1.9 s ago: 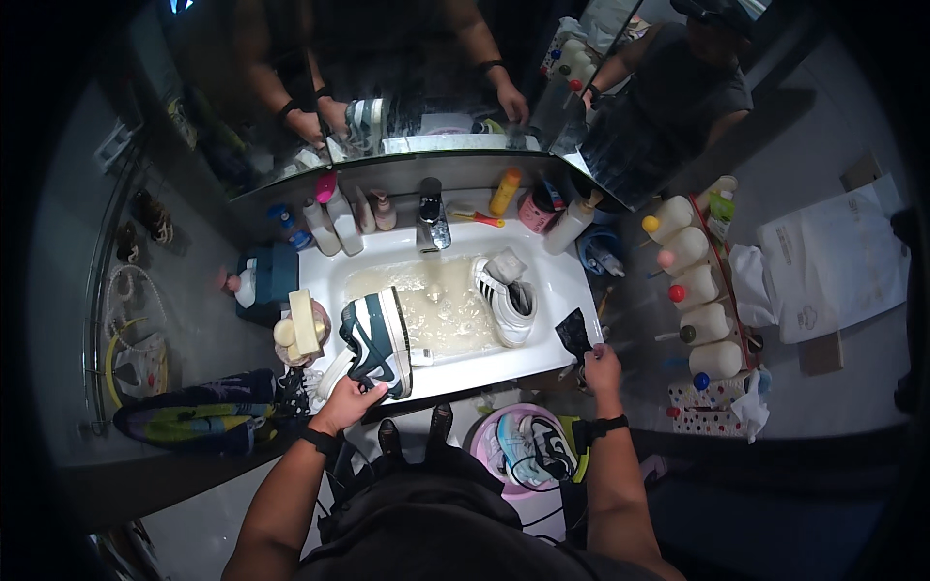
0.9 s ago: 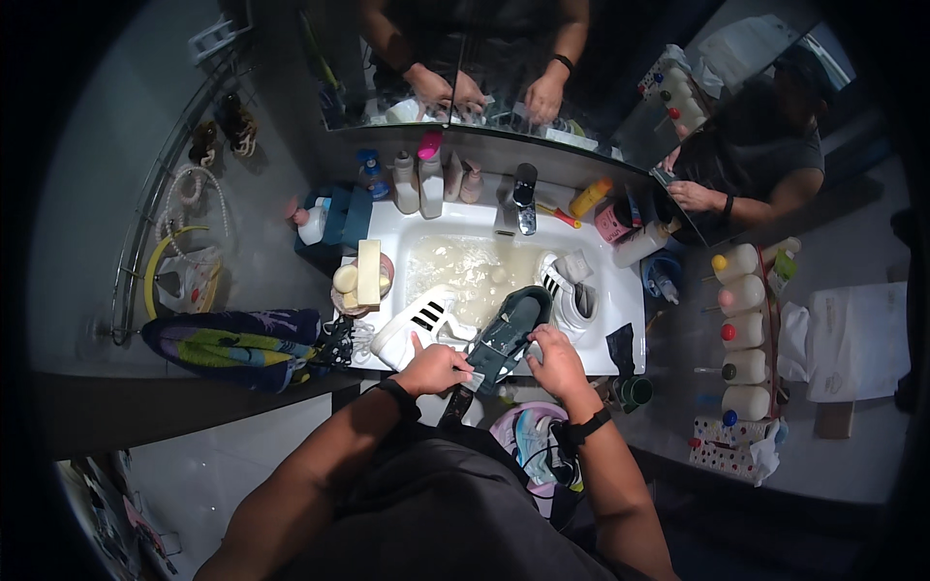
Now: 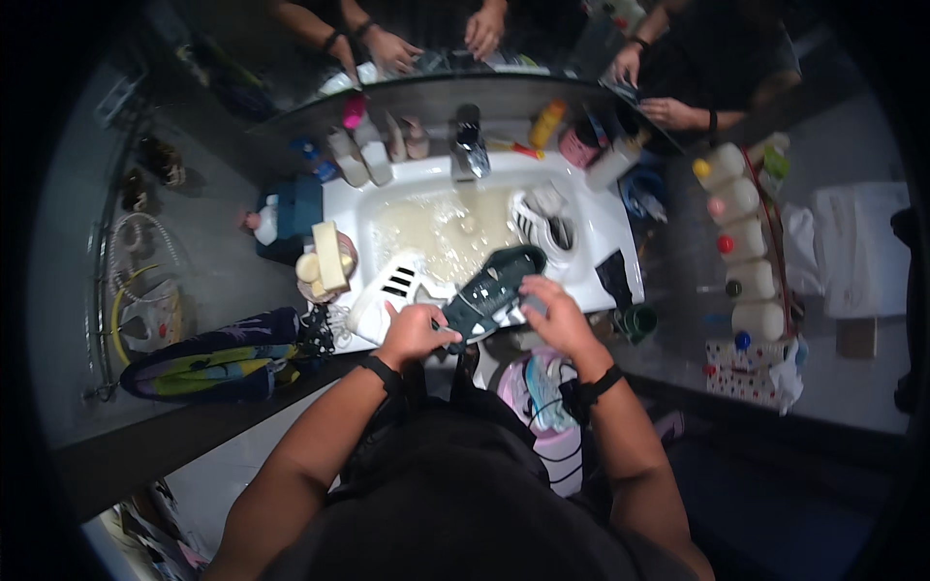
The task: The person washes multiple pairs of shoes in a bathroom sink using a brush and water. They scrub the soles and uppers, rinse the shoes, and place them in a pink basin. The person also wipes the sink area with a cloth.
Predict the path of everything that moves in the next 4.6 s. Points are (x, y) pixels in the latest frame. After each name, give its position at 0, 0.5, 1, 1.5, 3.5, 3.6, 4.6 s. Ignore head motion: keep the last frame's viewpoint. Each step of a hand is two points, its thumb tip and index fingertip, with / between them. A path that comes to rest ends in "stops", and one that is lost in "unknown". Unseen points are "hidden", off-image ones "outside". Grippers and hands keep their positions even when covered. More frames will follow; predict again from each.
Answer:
green and white sneaker: (490, 293) (480, 285) (460, 274) (447, 270) (486, 281) (486, 279) (481, 241)
left hand: (456, 338)/(438, 332) (447, 337)/(425, 328) (428, 335)/(412, 320) (419, 338)/(409, 320) (454, 342)/(444, 312) (454, 341)/(444, 311) (419, 329)/(419, 317)
right hand: (529, 310)/(527, 293) (579, 434)/(580, 437) (559, 418)/(569, 416) (548, 389)/(558, 390) (517, 277)/(507, 274) (515, 275)/(503, 272) (469, 256)/(484, 217)

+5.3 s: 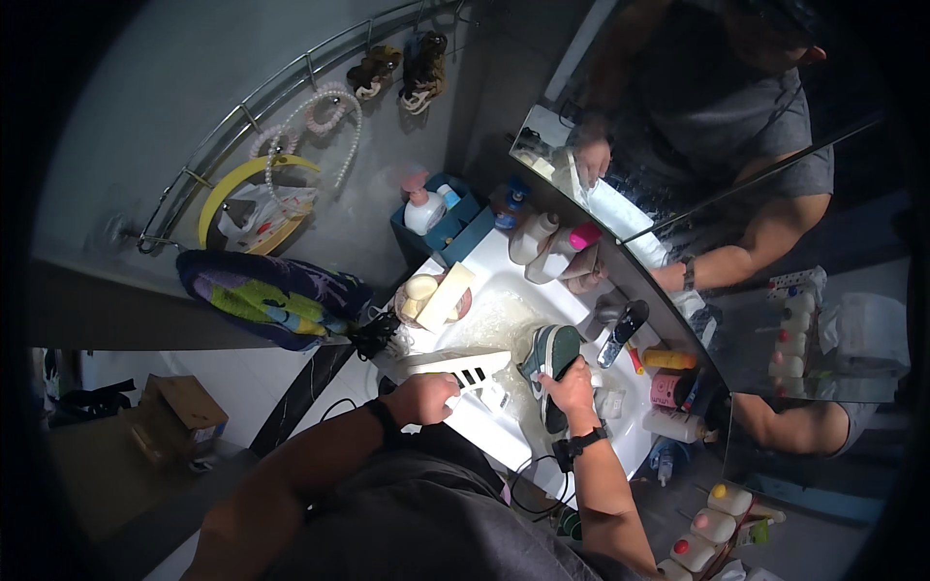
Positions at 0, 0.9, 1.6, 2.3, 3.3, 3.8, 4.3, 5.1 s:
green and white sneaker: (552, 367) (549, 367) (587, 371) (571, 408) (584, 417) (573, 411) (562, 417) (526, 414)
white sneaker with black stripes: (459, 375) (458, 372) (459, 373) (462, 372) (461, 372) (460, 371) (459, 370) (448, 360)
left hand: (447, 409)/(455, 397) (445, 411)/(455, 397) (451, 412)/(458, 394) (452, 413)/(459, 395) (441, 412)/(456, 398) (447, 410)/(454, 394) (443, 409)/(453, 392) (480, 383)/(460, 387)
right hand: (540, 378)/(575, 361) (536, 379)/(568, 364) (567, 392)/(609, 378) (555, 423)/(598, 411) (558, 436)/(609, 425) (556, 436)/(599, 415) (552, 441)/(593, 418) (507, 444)/(532, 419)

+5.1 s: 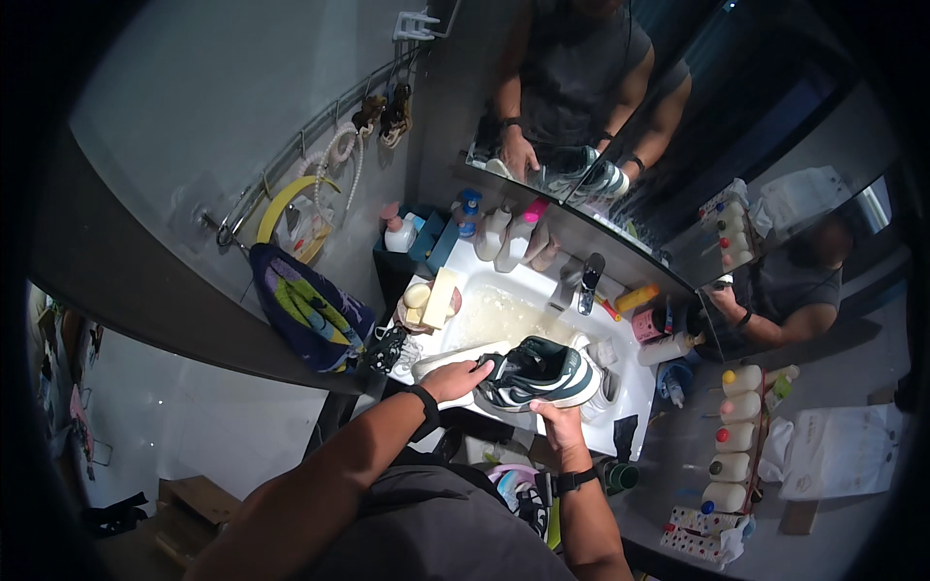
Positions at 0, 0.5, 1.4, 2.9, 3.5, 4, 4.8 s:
green and white sneaker: (538, 376) (534, 389) (533, 392) (499, 387) (496, 384) (502, 392) (567, 464)
left hand: (489, 365)/(471, 381) (487, 380)/(468, 389) (482, 391)/(473, 398) (484, 380)/(471, 381) (468, 396)/(470, 382) stops
right hand: (533, 404)/(544, 376) (567, 412)/(572, 394) (481, 404)/(482, 369) (527, 330)/(525, 348) (509, 355)/(518, 352) (527, 420)/(542, 395) (568, 494)/(579, 491)

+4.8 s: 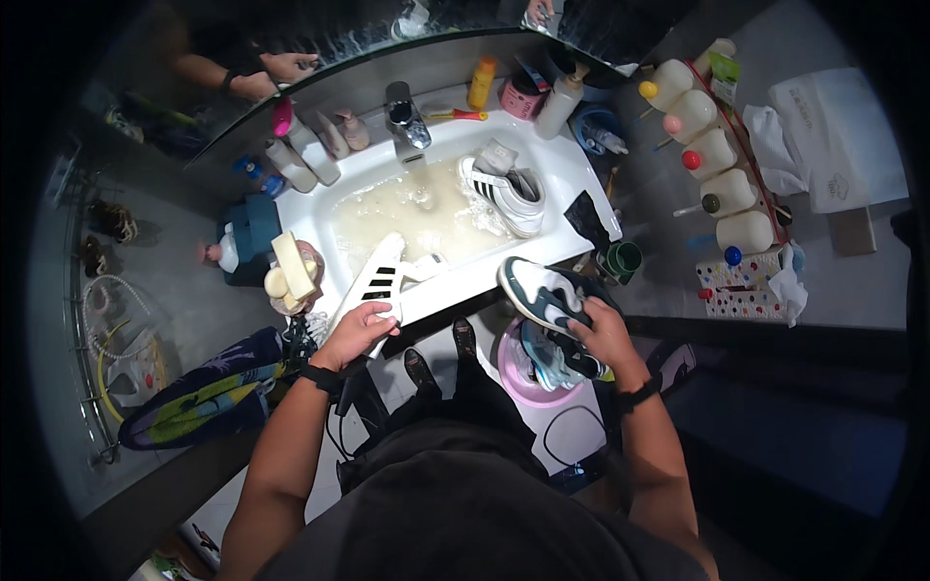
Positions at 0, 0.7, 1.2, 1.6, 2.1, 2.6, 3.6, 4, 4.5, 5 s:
green and white sneaker: (546, 296) (563, 355) stops
black cloth: (587, 219) (587, 219) (587, 219) (569, 232) (448, 231) (445, 231) (475, 200) (479, 202) (506, 171) (580, 212)
left hand: (392, 320)/(391, 309) (371, 329)/(373, 320) (379, 329)/(382, 320) (391, 325)/(392, 317) (401, 324)/(398, 315) (404, 320)/(400, 314) (398, 316)/(401, 313) (399, 314)/(397, 308) (407, 328)/(400, 310) (390, 329)/(391, 313)
right hand: (571, 326)/(579, 314) (573, 376)/(571, 372) (597, 299)/(599, 295) (561, 241)/(568, 238) (447, 240)/(456, 227) (441, 229)/(441, 215) (475, 165)/(467, 189) (470, 167)/(477, 184) (502, 140)/(500, 155) (587, 204)/(593, 195)

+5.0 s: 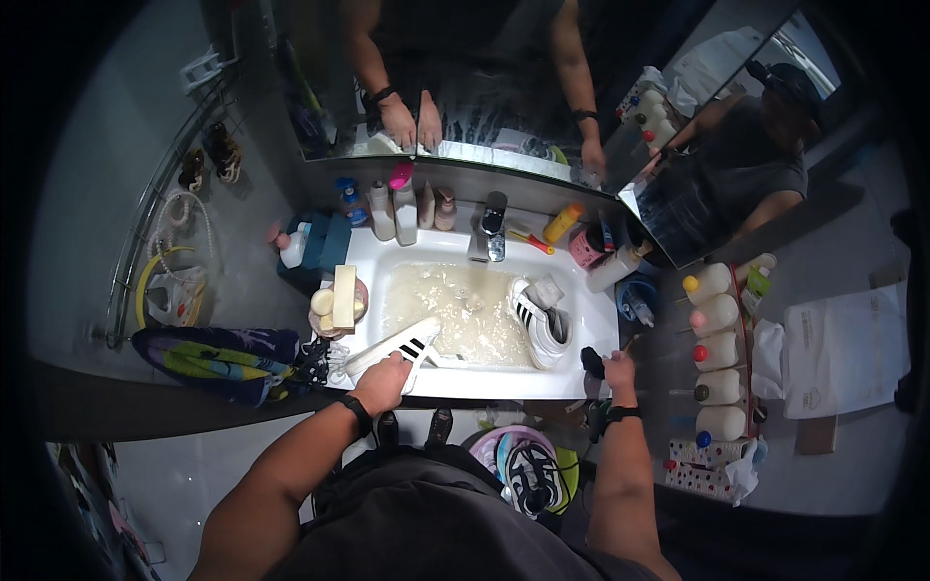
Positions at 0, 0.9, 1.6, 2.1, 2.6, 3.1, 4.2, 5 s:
white sneaker with black stripes: (398, 353) (423, 348) (466, 328) (472, 310) (457, 327) (454, 306) (465, 328) (459, 323)
left hand: (395, 391)/(402, 377) (404, 337)/(412, 325) (433, 360)/(434, 340) (403, 359)/(403, 353) (389, 380)/(386, 380) (392, 376)/(388, 373) stops
right hand: (601, 357)/(610, 350) (504, 373)/(503, 375) (495, 329)/(458, 329) (481, 330)/(502, 296) (454, 334)/(473, 299) (463, 319)/(477, 284) (470, 329)/(478, 307) (465, 336)/(481, 310)

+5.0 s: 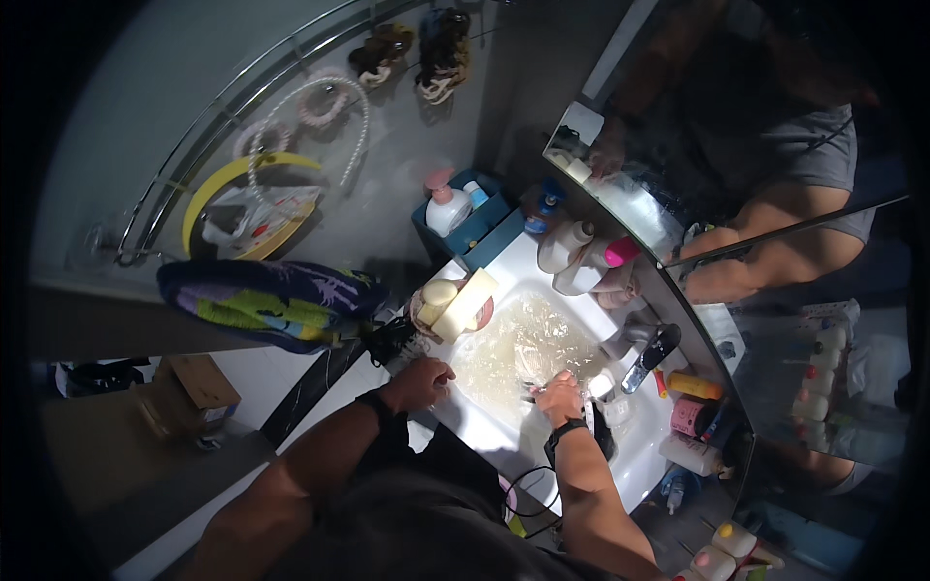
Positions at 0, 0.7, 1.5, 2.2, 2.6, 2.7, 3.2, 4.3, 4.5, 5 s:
white sneaker with black stripes: (539, 376) (573, 372) (542, 376) (483, 367) (477, 372) (477, 374) (483, 386) (496, 386) (494, 386) (504, 375)
white sneaker with black stripes: (602, 415) (602, 415) (602, 415) (559, 407) (560, 406) (563, 397) (556, 380) (553, 395) (554, 396) (574, 393)
left hand: (444, 393)/(449, 380) (484, 388)/(485, 371) (509, 396)/(525, 382) (462, 397)/(466, 382) (464, 406)/(463, 397) (465, 408)/(464, 400) (466, 415)/(475, 399) (470, 412)/(470, 404) (469, 411)/(477, 399) (476, 403)/(473, 392)
right hand: (535, 393)/(565, 380) (555, 397)/(596, 380) (581, 414)/(589, 400) (560, 422)/(575, 416) (559, 421)/(587, 390) (557, 422)/(592, 382) (536, 399)/(572, 372) (541, 417)/(573, 391) (541, 415)/(572, 391) (565, 415)/(596, 391)

